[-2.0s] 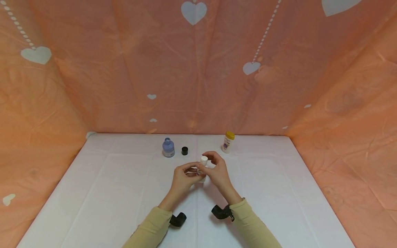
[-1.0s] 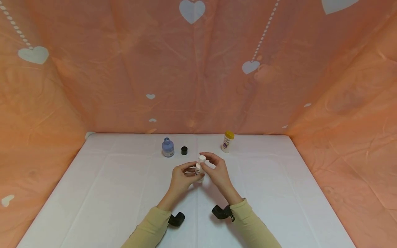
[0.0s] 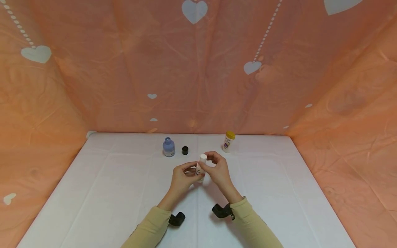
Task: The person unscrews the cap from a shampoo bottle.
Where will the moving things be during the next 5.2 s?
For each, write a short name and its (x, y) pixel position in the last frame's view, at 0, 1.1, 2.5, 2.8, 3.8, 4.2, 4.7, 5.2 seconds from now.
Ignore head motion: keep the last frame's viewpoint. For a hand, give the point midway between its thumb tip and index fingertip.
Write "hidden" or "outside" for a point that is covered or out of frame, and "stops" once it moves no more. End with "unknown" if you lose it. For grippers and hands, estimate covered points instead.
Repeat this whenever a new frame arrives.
small white bottle: (200, 169) (196, 169) (166, 164) (165, 162) stops
white screw cap: (203, 158) (205, 154) (190, 161) (189, 161) (184, 162) stops
left hand: (199, 169) (195, 170) (164, 164) (163, 162) (165, 159) (166, 159) (166, 159) (160, 166)
right hand: (198, 160) (200, 154) (186, 162) (186, 161) (181, 162) (182, 162) (184, 162) (192, 162)

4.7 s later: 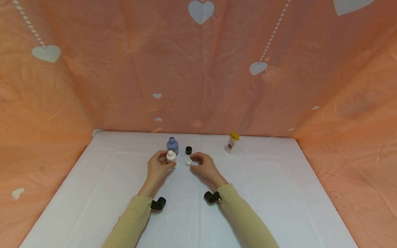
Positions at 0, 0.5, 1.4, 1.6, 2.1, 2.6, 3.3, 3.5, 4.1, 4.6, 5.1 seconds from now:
white labelled shampoo bottle: (231, 144) (231, 144) (231, 144) (231, 144) (231, 144) (231, 144) (232, 144) (231, 144) (229, 147) (224, 151) (215, 156)
yellow bottle cap: (234, 136) (234, 136) (234, 136) (234, 136) (234, 136) (234, 136) (235, 136) (234, 137) (232, 139) (227, 143) (219, 147)
left hand: (170, 159) (164, 165) (202, 167) (211, 160) (219, 152) (224, 146) (228, 142) (228, 142) (226, 145) (221, 149) (214, 154)
right hand: (188, 162) (196, 162) (221, 159) (226, 157) (237, 149) (237, 140) (231, 136) (231, 137) (229, 140) (224, 143) (216, 148)

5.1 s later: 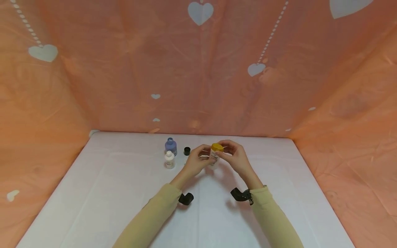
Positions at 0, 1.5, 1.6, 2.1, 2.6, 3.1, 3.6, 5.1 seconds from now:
white labelled shampoo bottle: (213, 156) (200, 177) (199, 178) (199, 184) (196, 177) stops
yellow bottle cap: (217, 147) (206, 165) (206, 165) (206, 170) (201, 164) (203, 162) (204, 162) (199, 162)
left hand: (212, 154) (200, 173) (200, 174) (200, 178) (196, 172) (197, 171) (199, 170) (195, 171)
right hand: (214, 149) (203, 166) (203, 167) (202, 171) (199, 163) (200, 162) (200, 163) (204, 162)

